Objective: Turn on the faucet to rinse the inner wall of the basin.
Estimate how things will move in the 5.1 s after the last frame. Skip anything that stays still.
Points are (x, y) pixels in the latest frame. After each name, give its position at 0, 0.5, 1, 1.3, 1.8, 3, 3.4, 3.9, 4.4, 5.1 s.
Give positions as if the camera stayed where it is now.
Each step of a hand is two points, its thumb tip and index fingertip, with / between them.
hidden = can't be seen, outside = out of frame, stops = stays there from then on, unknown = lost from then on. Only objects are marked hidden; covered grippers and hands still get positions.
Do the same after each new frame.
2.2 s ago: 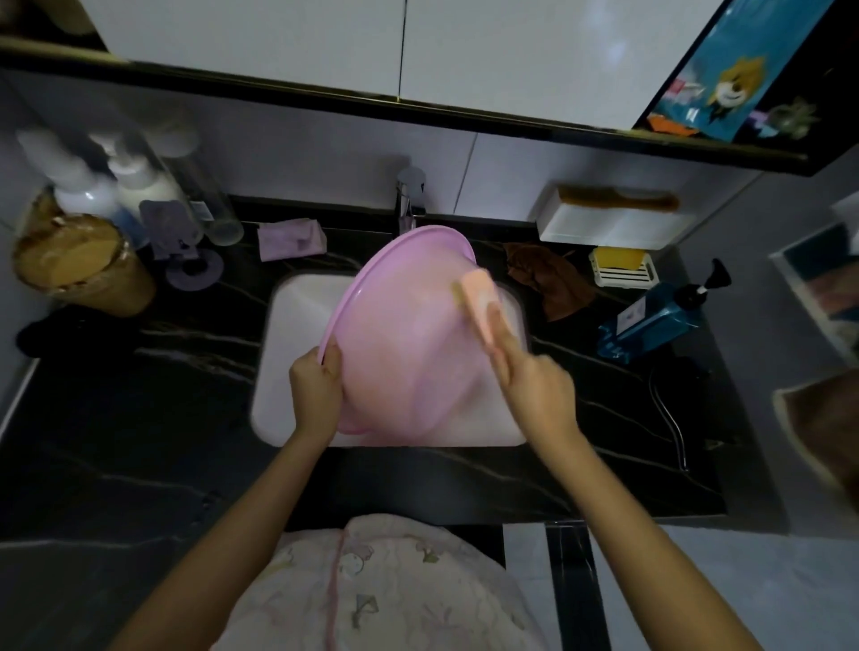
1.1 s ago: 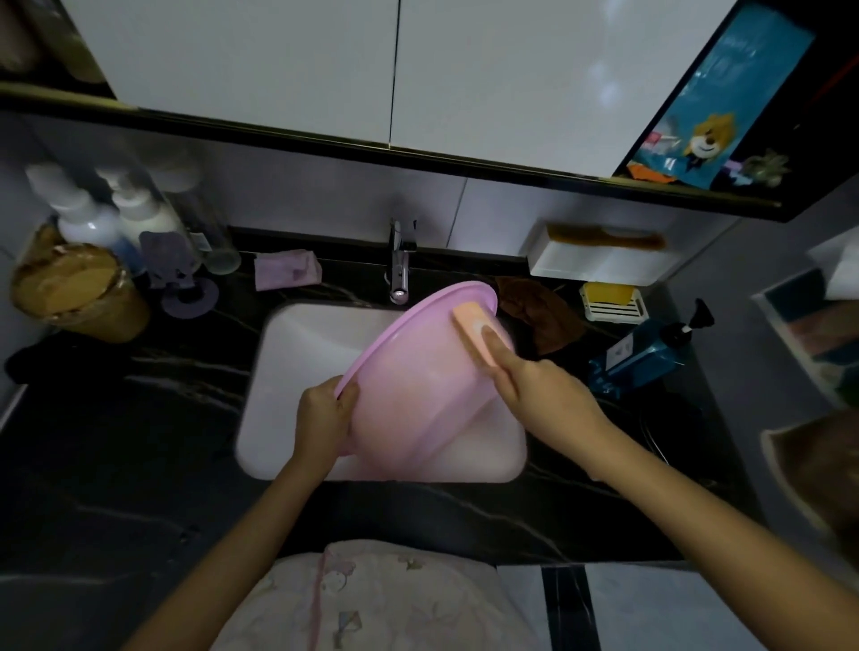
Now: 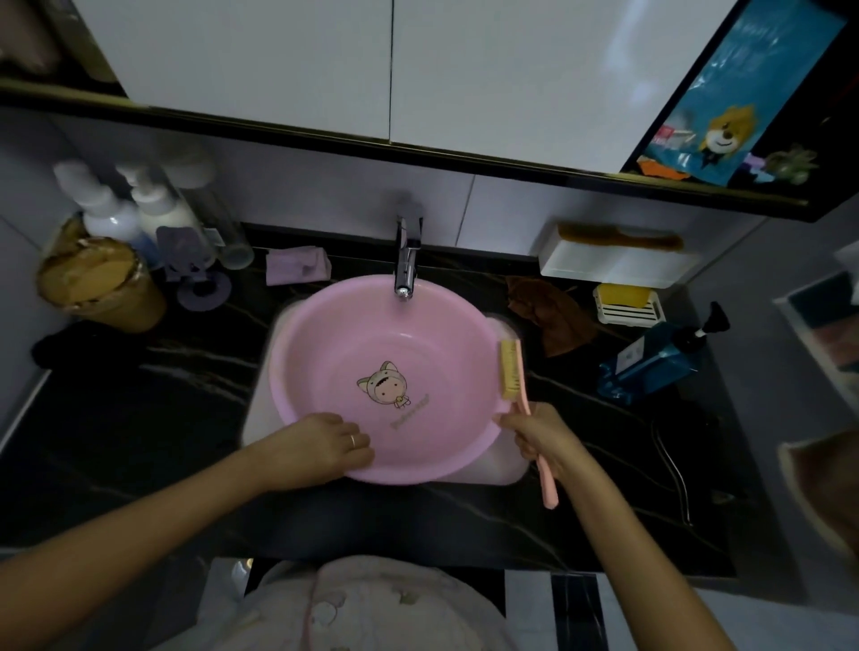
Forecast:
peach scrub brush: (525, 409) (509, 422) (500, 399) (488, 374) (483, 374) (490, 389) (494, 401) (509, 412) (500, 410) (476, 382)
left hand: (356, 454)/(357, 454) (370, 357)/(370, 357) (414, 259)/(414, 245) (418, 255)/(416, 242) (418, 244)/(416, 230) (412, 216)/(430, 229) (413, 305)/(416, 307) (418, 318)/(428, 322) (424, 311)/(424, 324) (340, 360)/(350, 341)
right hand: (495, 419)/(501, 418) (485, 419)/(503, 404) (476, 392)/(488, 373) (464, 367)/(473, 348) (458, 369)/(465, 350) (465, 380)/(470, 366) (468, 392)/(471, 379) (483, 401)/(485, 393) (478, 396)/(474, 396) (482, 386)/(475, 359)

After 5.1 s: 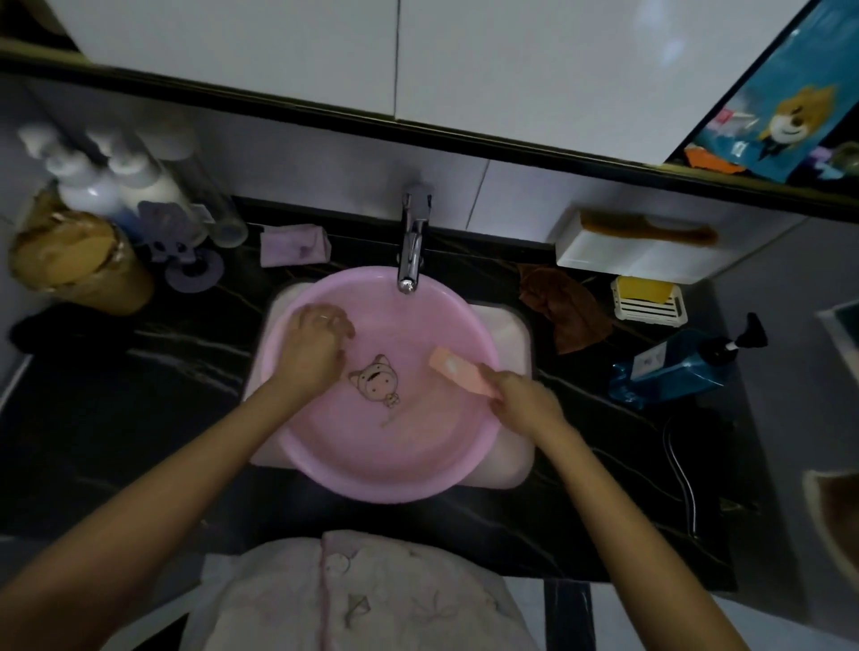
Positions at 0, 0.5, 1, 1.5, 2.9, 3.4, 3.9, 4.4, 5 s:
pink plastic basin: (383, 384) (374, 377) (372, 375) stops
peach scrub brush: (481, 383) (445, 318) (460, 349) (469, 319) (467, 365) (368, 455) (457, 408) (457, 391) (399, 281)
left hand: (336, 354)/(348, 333) (280, 328)/(286, 287) (284, 317)/(295, 271) (284, 318)/(297, 272) (284, 320)/(294, 274) (285, 317)/(296, 276) (281, 320)/(295, 274) (280, 322)/(292, 275) (286, 320)/(301, 276)
right hand: (487, 388)/(481, 357) (460, 325)/(452, 305) (449, 357)/(463, 353) (476, 332)/(457, 306) (466, 369)/(467, 359) (371, 451)/(354, 444) (456, 410)/(454, 415) (454, 394)/(452, 389) (462, 301)/(427, 281)

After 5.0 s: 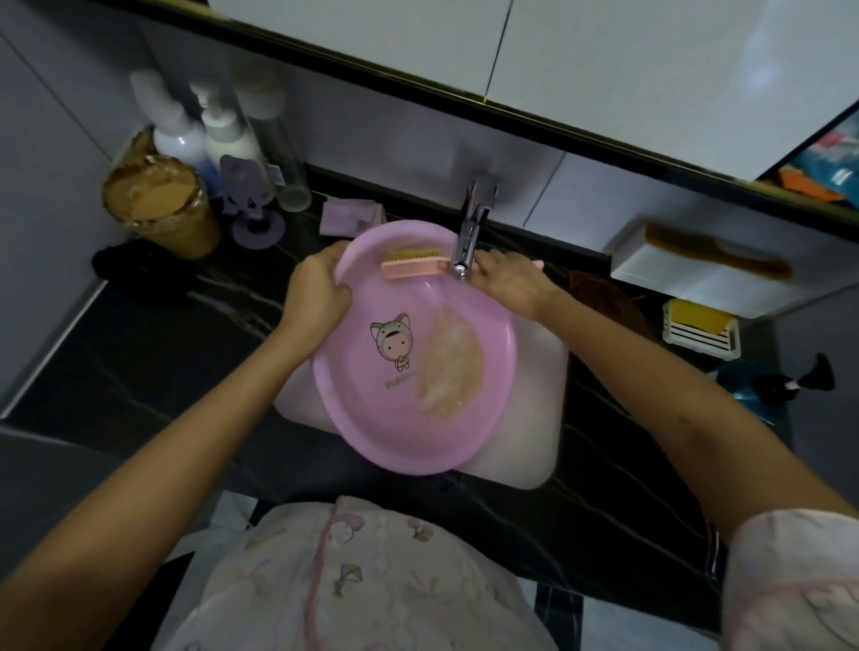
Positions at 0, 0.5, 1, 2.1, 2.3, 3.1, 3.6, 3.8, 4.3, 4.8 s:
peach scrub brush: (451, 267) (485, 287) (482, 403) (400, 376) (439, 360) (379, 355) (424, 348) (370, 373) (492, 385) (511, 373)
left hand: (342, 284)/(362, 245) (338, 283)/(355, 239) (334, 289)/(354, 245) (328, 298)/(344, 265) (327, 298)/(344, 264) (320, 302)/(338, 268) (323, 301)/(341, 272) (319, 304)/(337, 271) (327, 299)/(342, 266) (326, 299)/(343, 262)
right hand: (509, 297)/(478, 272) (499, 306)/(472, 274) (489, 411)/(479, 393) (414, 391)/(399, 362) (443, 375)/(438, 342) (394, 378)/(379, 346) (429, 368)/(426, 332) (388, 392)/(369, 361) (493, 392)/(483, 365) (515, 375)/(497, 357)

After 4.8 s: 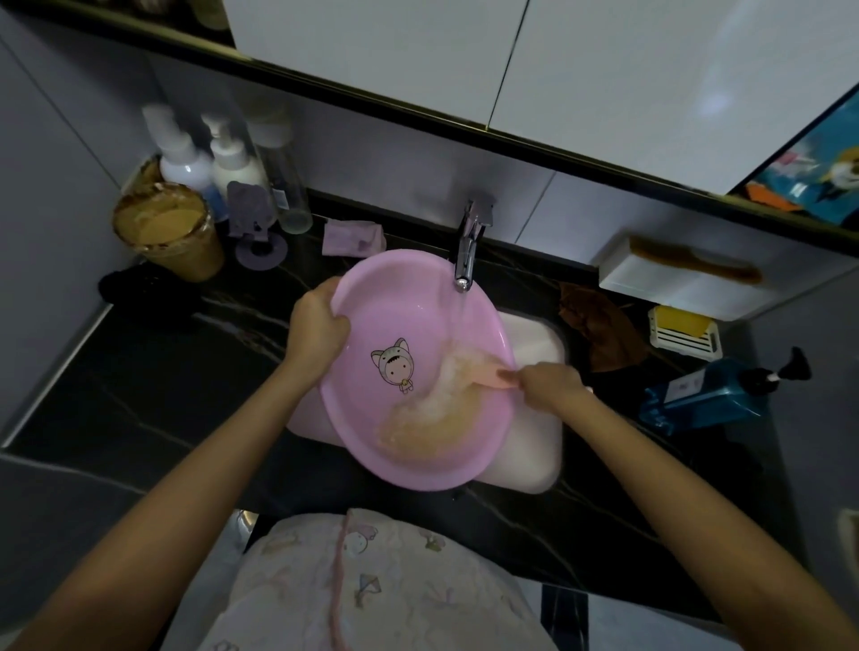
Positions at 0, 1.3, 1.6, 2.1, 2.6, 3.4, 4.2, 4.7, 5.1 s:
pink plastic basin: (417, 369) (419, 368) (422, 369) (420, 370) (424, 366) (423, 369) (425, 371) (405, 364) (390, 345)
peach scrub brush: (514, 380) (477, 436) (407, 443) (383, 430) (369, 397) (507, 378) (528, 420) (472, 426) (467, 466)
left hand: (337, 314)/(352, 278) (341, 316)/(356, 281) (343, 315)/(357, 285) (340, 288)/(359, 306) (351, 285)/(362, 298) (347, 314)/(359, 286) (352, 311)/(370, 282) (377, 276)/(383, 236) (406, 211)/(409, 217)
right hand: (519, 381)/(499, 366) (481, 437)/(474, 425) (409, 441)/(392, 437) (374, 420)/(359, 433) (365, 390)/(354, 396) (508, 382)/(510, 377) (520, 432)/(523, 440) (469, 450)/(467, 448) (439, 448)/(438, 452)

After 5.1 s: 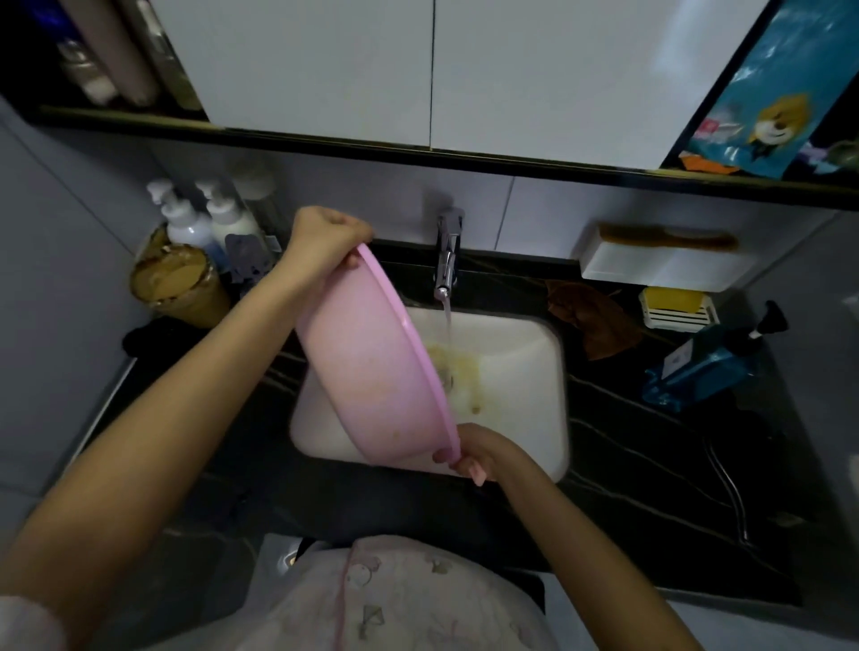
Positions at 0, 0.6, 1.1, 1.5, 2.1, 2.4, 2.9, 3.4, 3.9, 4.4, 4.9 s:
pink plastic basin: (377, 356) (384, 358) (428, 394) (438, 382) (410, 384) (398, 369) (385, 370) (372, 360) (365, 362) stops
peach scrub brush: (472, 466) (489, 402) (552, 402) (576, 385) (544, 419) (483, 433) (475, 424) (465, 341) (467, 392) (435, 448) (443, 360)
left hand: (370, 231)/(373, 236) (324, 242)/(333, 248) (326, 358)/(331, 337) (340, 334)/(363, 313) (319, 335)/(328, 309) (349, 285)/(333, 259) (316, 308)/(324, 264) (314, 288)/(327, 249) (309, 292)/(320, 254) (301, 293)/(309, 253) (299, 297)/(312, 255)
right hand: (443, 451)/(442, 455) (476, 416)/(483, 420) (535, 420)/(541, 422) (547, 378)/(546, 393) (518, 423)/(519, 429) (481, 451)/(475, 461) (476, 423)/(472, 405) (490, 347)/(452, 333) (498, 393)/(461, 385) (465, 452)/(422, 444) (450, 373)/(441, 358)

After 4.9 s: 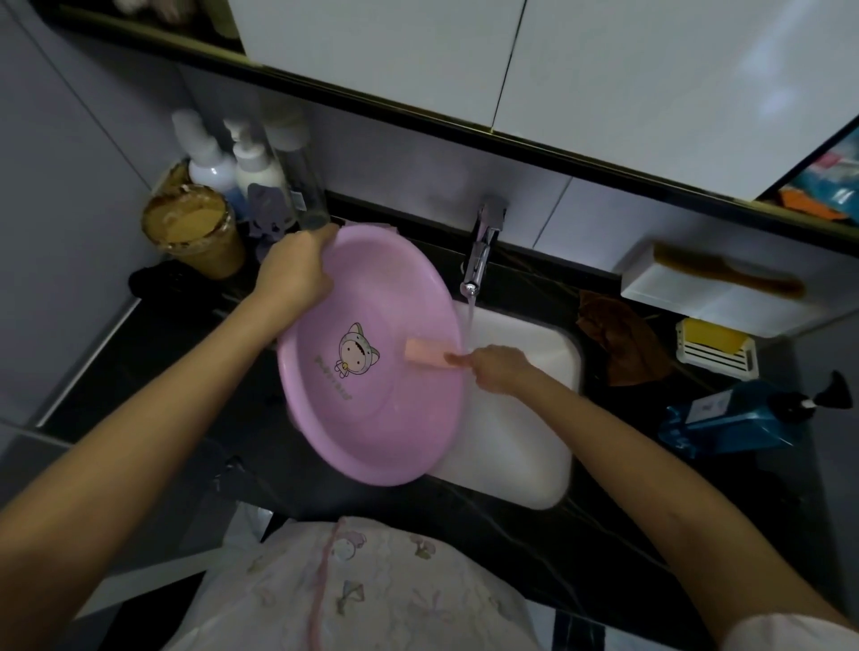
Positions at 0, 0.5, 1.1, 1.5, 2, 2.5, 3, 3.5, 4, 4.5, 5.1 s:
pink plastic basin: (372, 354) (373, 358) (372, 358) (373, 355) (375, 356) (374, 357) (374, 357) (376, 360) (394, 366) (380, 363) (376, 360)
peach scrub brush: (456, 358) (451, 369) (455, 400) (400, 457) (448, 360) (401, 381) (434, 419) (451, 387) (471, 403) (456, 424) (467, 324)
left hand: (316, 271)/(337, 227) (318, 272)/(334, 228) (315, 268)/(332, 227) (315, 267)/(330, 228) (318, 267)/(334, 222) (323, 263)/(337, 222) (325, 261)/(341, 229) (317, 266)/(336, 230) (360, 264)/(388, 246) (324, 281)/(334, 233) (340, 260)/(357, 222)
right hand: (462, 374)/(454, 355) (449, 380)/(451, 363) (473, 406)/(446, 392) (405, 458)/(378, 445) (450, 368)/(441, 353) (400, 381)/(401, 364) (434, 422)/(425, 402) (459, 399)/(443, 375) (457, 414)/(481, 366) (444, 429)/(458, 401) (484, 337)/(458, 312)

